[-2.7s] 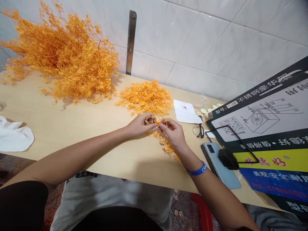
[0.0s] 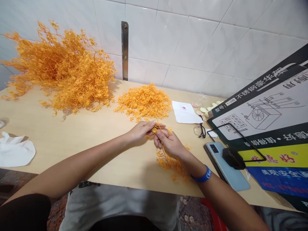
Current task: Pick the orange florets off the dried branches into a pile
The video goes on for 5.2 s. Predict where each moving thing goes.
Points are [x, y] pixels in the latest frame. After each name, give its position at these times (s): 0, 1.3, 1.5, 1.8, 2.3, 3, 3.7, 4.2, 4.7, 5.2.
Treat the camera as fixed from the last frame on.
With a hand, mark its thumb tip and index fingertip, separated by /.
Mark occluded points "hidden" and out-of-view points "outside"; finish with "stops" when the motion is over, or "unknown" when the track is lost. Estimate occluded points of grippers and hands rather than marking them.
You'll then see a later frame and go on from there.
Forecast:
orange floret branch: [167, 154] [171, 148] [171, 146] [172, 148] [171, 152] [169, 150] [169, 149] [172, 148] [174, 147] [173, 142]
left hand: [158, 121]/[165, 129] [143, 110]/[143, 102] [147, 111]/[150, 109] [161, 138]/[164, 127] [135, 100]/[137, 109] [154, 128]/[157, 114] [154, 124]/[154, 126] [131, 102]/[130, 103] [150, 124]/[153, 118] [151, 122]/[154, 117]
right hand: [157, 131]/[156, 144] [159, 129]/[161, 142] [158, 129]/[164, 142] [154, 133]/[167, 142] [152, 139]/[166, 148] [160, 127]/[159, 127] [157, 128]/[158, 131] [163, 125]/[164, 133] [165, 121]/[167, 130] [167, 120]/[166, 126]

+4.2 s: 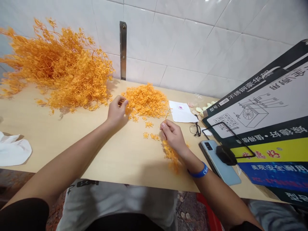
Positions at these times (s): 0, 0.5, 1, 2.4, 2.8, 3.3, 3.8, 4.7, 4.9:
orange floret branch: [169, 145] [170, 145] [169, 140] [155, 136] [155, 136] [155, 136] [152, 140] [157, 137] [157, 137]
left hand: [129, 101]/[129, 102] [148, 123]/[151, 117] [149, 120]/[152, 116] [156, 125]/[154, 128] [160, 131]/[163, 129] [157, 124]/[157, 130] [150, 113]/[148, 121] [146, 114]/[145, 114] [141, 110]/[143, 112]
right hand: [160, 124]/[162, 131] [162, 120]/[164, 128] [165, 119]/[163, 125] [152, 130]/[155, 134] [156, 126]/[158, 134] [151, 130]/[155, 138] [150, 135]/[158, 143] [156, 129]/[157, 135] [158, 127]/[159, 134]

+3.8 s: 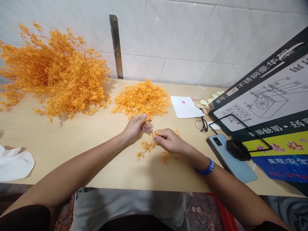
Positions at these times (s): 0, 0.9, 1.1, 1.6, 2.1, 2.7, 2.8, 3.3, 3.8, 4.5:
orange floret branch: [156, 142] [161, 138] [161, 138] [171, 142] [174, 139] [171, 138] [167, 139] [163, 142] [162, 140] [167, 136]
left hand: [151, 113]/[150, 122] [146, 114]/[146, 114] [141, 110]/[144, 112] [144, 114]/[147, 114] [155, 129]/[157, 130] [162, 141]/[161, 136] [159, 135]/[157, 135] [159, 129]/[158, 123] [159, 123]/[160, 130] [156, 120]/[155, 111]
right hand: [153, 137]/[163, 144] [158, 131]/[160, 135] [160, 128]/[162, 134] [164, 122]/[164, 129] [166, 118]/[165, 126] [169, 115]/[168, 112] [166, 117]/[165, 116] [152, 136]/[150, 137] [153, 140]/[163, 144] [161, 123]/[160, 131]

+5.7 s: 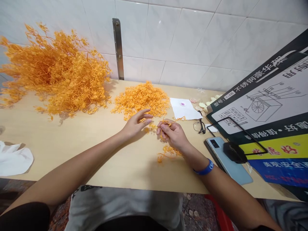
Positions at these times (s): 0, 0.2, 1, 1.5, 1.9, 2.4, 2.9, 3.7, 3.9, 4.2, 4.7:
orange floret branch: [166, 136] [165, 135] [163, 135] [169, 136] [167, 138] [165, 137] [166, 140] [170, 139] [169, 135] [159, 137] [164, 136]
left hand: [153, 120]/[151, 110] [157, 126]/[158, 117] [153, 120]/[160, 123] [142, 119]/[142, 104] [136, 121]/[144, 116] [137, 117]/[144, 112] [153, 128]/[154, 121] [148, 121]/[150, 121] [152, 129]/[157, 129] [158, 140]/[162, 131] [156, 123]/[152, 131]
right hand: [160, 125]/[158, 127] [159, 126]/[157, 127] [155, 131]/[156, 137] [162, 123]/[161, 128] [162, 122]/[159, 123] [164, 125]/[158, 117] [162, 122]/[160, 125] [164, 120]/[159, 122] [170, 117]/[165, 122] [177, 116]/[172, 123] [178, 110]/[177, 123]

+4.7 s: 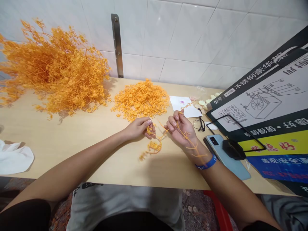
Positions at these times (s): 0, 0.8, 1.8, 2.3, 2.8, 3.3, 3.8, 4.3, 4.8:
orange floret branch: [164, 133] [155, 137] [164, 135] [162, 134] [156, 135] [157, 137] [160, 133] [161, 128] [158, 131]
left hand: [156, 121]/[152, 129] [156, 123]/[154, 124] [155, 125]/[154, 121] [156, 124]/[154, 121] [157, 128]/[154, 119] [156, 123]/[160, 126] [145, 110]/[143, 109] [145, 112]/[146, 113] [156, 126]/[157, 118]
right hand: [178, 108]/[177, 120] [149, 134]/[149, 137] [154, 130]/[157, 138] [155, 125]/[155, 138] [150, 128]/[150, 132] [150, 128]/[155, 136] [157, 126]/[157, 131] [158, 122]/[158, 121] [154, 127]/[154, 124]

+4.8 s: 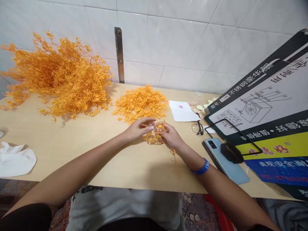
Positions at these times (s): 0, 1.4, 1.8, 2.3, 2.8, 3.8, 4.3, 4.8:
orange floret branch: [158, 135] [162, 134] [161, 133] [160, 134] [160, 136] [156, 141] [158, 142] [162, 137]
left hand: [156, 129]/[157, 122] [149, 118]/[149, 111] [156, 126]/[158, 121] [157, 132]/[158, 118] [159, 134]/[159, 121] [157, 126]/[166, 129] [146, 114]/[148, 111] [141, 117]/[137, 123]
right hand: [154, 130]/[154, 128] [160, 127]/[157, 127] [158, 127]/[158, 127] [157, 128]/[157, 128] [158, 128]/[157, 135] [149, 141]/[153, 148] [152, 141]/[158, 148] [161, 129]/[161, 132]

